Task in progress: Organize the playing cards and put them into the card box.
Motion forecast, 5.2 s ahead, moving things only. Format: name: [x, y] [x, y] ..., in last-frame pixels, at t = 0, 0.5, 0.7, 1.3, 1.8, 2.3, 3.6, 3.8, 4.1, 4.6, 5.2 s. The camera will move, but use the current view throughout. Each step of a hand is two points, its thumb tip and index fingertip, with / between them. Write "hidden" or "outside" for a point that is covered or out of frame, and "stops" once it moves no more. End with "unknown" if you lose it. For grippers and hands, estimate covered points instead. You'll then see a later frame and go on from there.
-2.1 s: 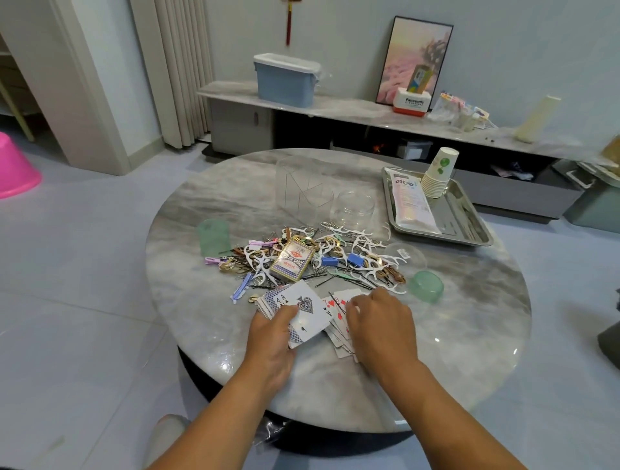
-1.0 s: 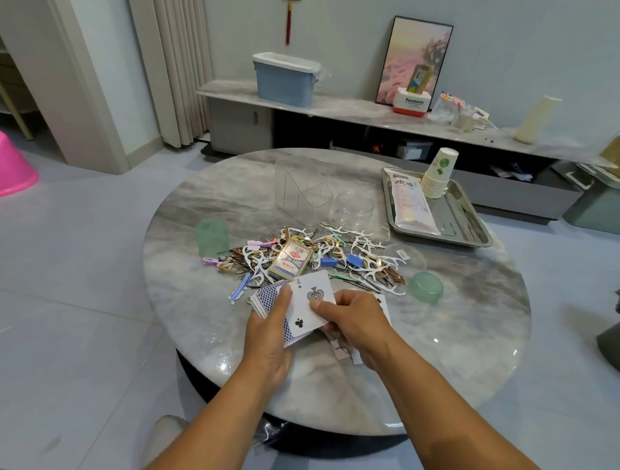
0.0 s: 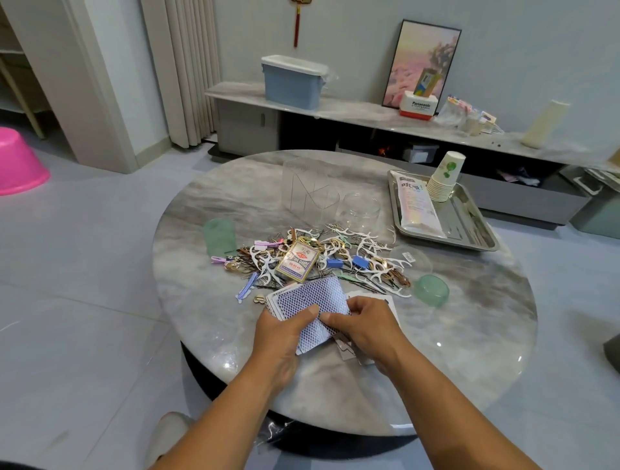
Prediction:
stack of blue-backed playing cards: [306, 310] [307, 310] [297, 316] [289, 317] [289, 318] [299, 308] [304, 314] [305, 313] [308, 311] [293, 315] [296, 307]
left hand: [318, 312]/[309, 293] [318, 311]/[307, 291] [313, 304]/[306, 290] [304, 297]/[303, 286] [300, 294]/[309, 285] [304, 297]/[289, 289] [317, 312]/[311, 295] [321, 306]/[312, 292] [314, 318]/[312, 298] [313, 304]/[306, 289] [315, 301]/[304, 291]
right hand: [322, 315]/[332, 317] [327, 314]/[335, 320] [329, 309]/[336, 316] [324, 307]/[335, 315] [322, 311]/[333, 316] [391, 266]/[386, 272] [352, 299]/[365, 288] [320, 314]/[336, 322] [328, 314]/[335, 324] [341, 296]/[336, 307] [371, 283]/[372, 284]

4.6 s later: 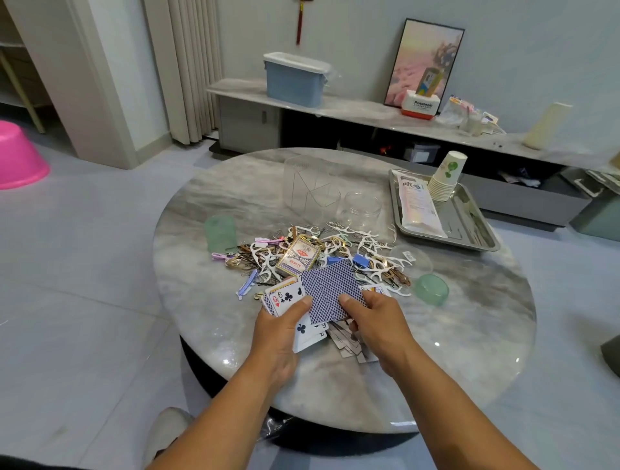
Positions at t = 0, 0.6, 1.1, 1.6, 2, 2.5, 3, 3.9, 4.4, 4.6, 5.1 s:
right hand: [341, 294]/[336, 304] [371, 281]/[372, 283] [348, 285]/[346, 296] [325, 316]/[330, 323] [327, 313]/[330, 321] [368, 309]/[390, 282] [353, 284]/[355, 294] [343, 299]/[345, 294] [322, 302]/[337, 308] [359, 285]/[357, 289] [335, 299]/[338, 302]

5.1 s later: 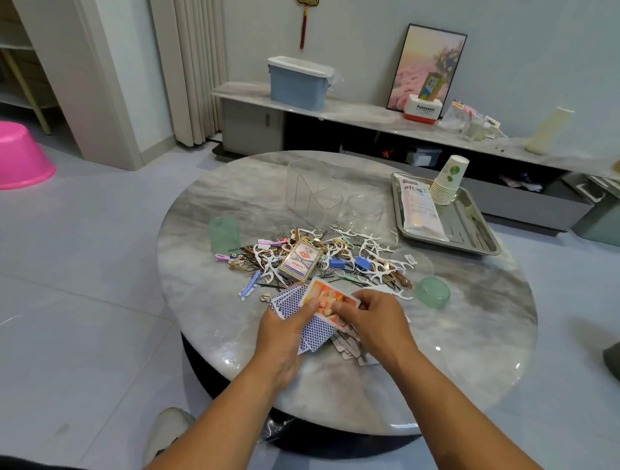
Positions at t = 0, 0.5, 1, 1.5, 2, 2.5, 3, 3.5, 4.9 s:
left hand: [319, 302]/[311, 291] [321, 308]/[308, 284] [316, 307]/[311, 291] [303, 297]/[309, 290] [318, 305]/[311, 288] [321, 305]/[307, 285] [310, 311]/[302, 290] [321, 304]/[312, 289] [323, 314]/[309, 282]
right hand: [337, 301]/[340, 303] [318, 313]/[336, 306] [332, 302]/[333, 297] [352, 294]/[364, 275] [328, 305]/[341, 312] [331, 306]/[341, 317] [370, 335]/[367, 325] [325, 309]/[339, 310] [326, 323]/[335, 325]

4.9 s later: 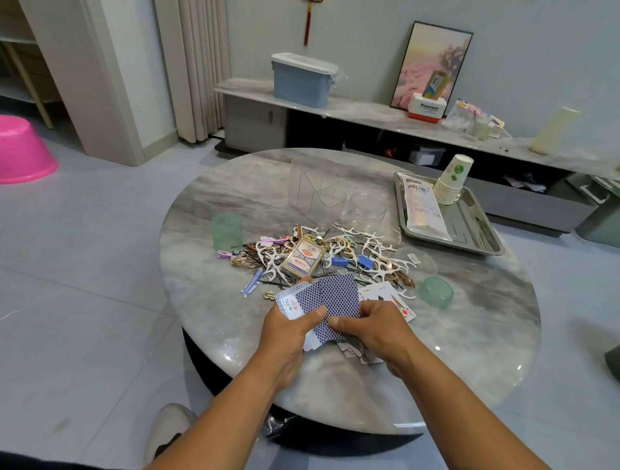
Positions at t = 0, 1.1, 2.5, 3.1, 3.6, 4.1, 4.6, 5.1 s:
stack of blue-backed playing cards: [308, 310] [300, 313] [301, 291] [316, 299] [332, 300] [333, 302] [317, 303] [330, 299]
left hand: [326, 312]/[312, 280] [323, 296]/[313, 288] [319, 283]/[314, 281] [326, 301]/[325, 292] [332, 303]/[337, 290] [333, 299]/[339, 287] [315, 298]/[324, 288] [330, 297]/[334, 286]
right hand: [328, 321]/[337, 323] [349, 295]/[350, 284] [318, 292]/[317, 291] [377, 313]/[376, 311] [348, 307]/[360, 310] [351, 307]/[360, 311] [384, 314]/[398, 294] [349, 299]/[363, 309]

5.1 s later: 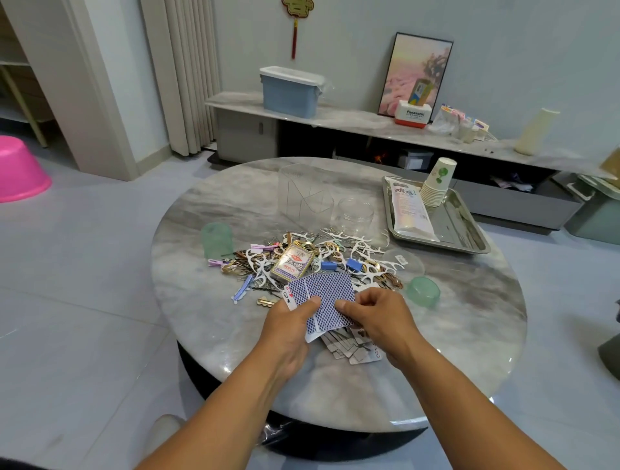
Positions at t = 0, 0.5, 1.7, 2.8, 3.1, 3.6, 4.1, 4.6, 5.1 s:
stack of blue-backed playing cards: [318, 301] [315, 299] [298, 302] [311, 306] [326, 288] [369, 312] [354, 318] [350, 314] [350, 298]
pile of face-up playing cards: [353, 339] [353, 339] [353, 339] [353, 339] [353, 339] [351, 329] [356, 326] [352, 324] [349, 301]
left hand: [317, 299]/[321, 289] [321, 300]/[316, 287] [322, 304]/[316, 296] [316, 305]/[317, 302] [326, 285]/[336, 288] [314, 289]/[314, 298] [324, 290]/[342, 297] [321, 291]/[342, 296] [323, 285]/[301, 274]
right hand: [336, 300]/[350, 310] [334, 301]/[342, 304] [332, 305]/[335, 300] [358, 294]/[363, 322] [327, 302]/[327, 303] [369, 321]/[394, 317] [348, 325]/[376, 319] [339, 328]/[358, 313] [358, 311]/[355, 296]

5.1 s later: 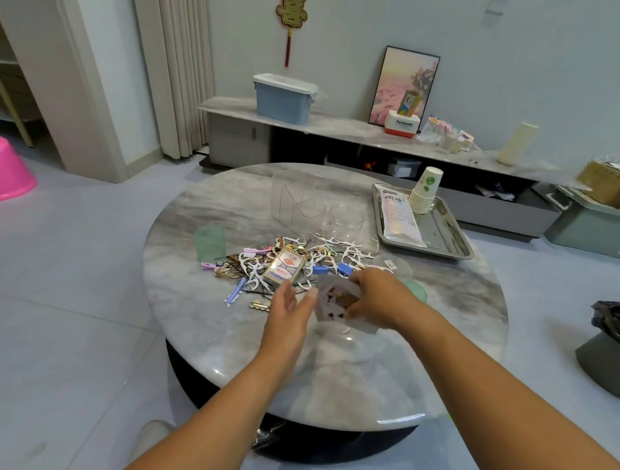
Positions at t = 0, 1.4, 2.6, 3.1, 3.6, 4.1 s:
stack of blue-backed playing cards: [341, 300] [343, 324] [347, 277] [347, 294] [361, 323] [372, 317]
pile of face-up playing cards: [341, 302] [344, 324] [348, 273] [350, 290] [364, 321] [376, 318]
gold-edged playing card box: [284, 268] [284, 268] [284, 268] [298, 262] [304, 279] [286, 313]
left hand: [316, 288]/[294, 277] [338, 336]/[343, 316] [345, 289]/[339, 270] [303, 273]/[291, 240] [307, 285]/[301, 250] [311, 321]/[298, 296]
right hand: [349, 313]/[346, 299] [381, 288]/[364, 286] [345, 276]/[355, 270] [353, 298]/[356, 288] [358, 324]/[362, 323] [364, 315]/[373, 304]

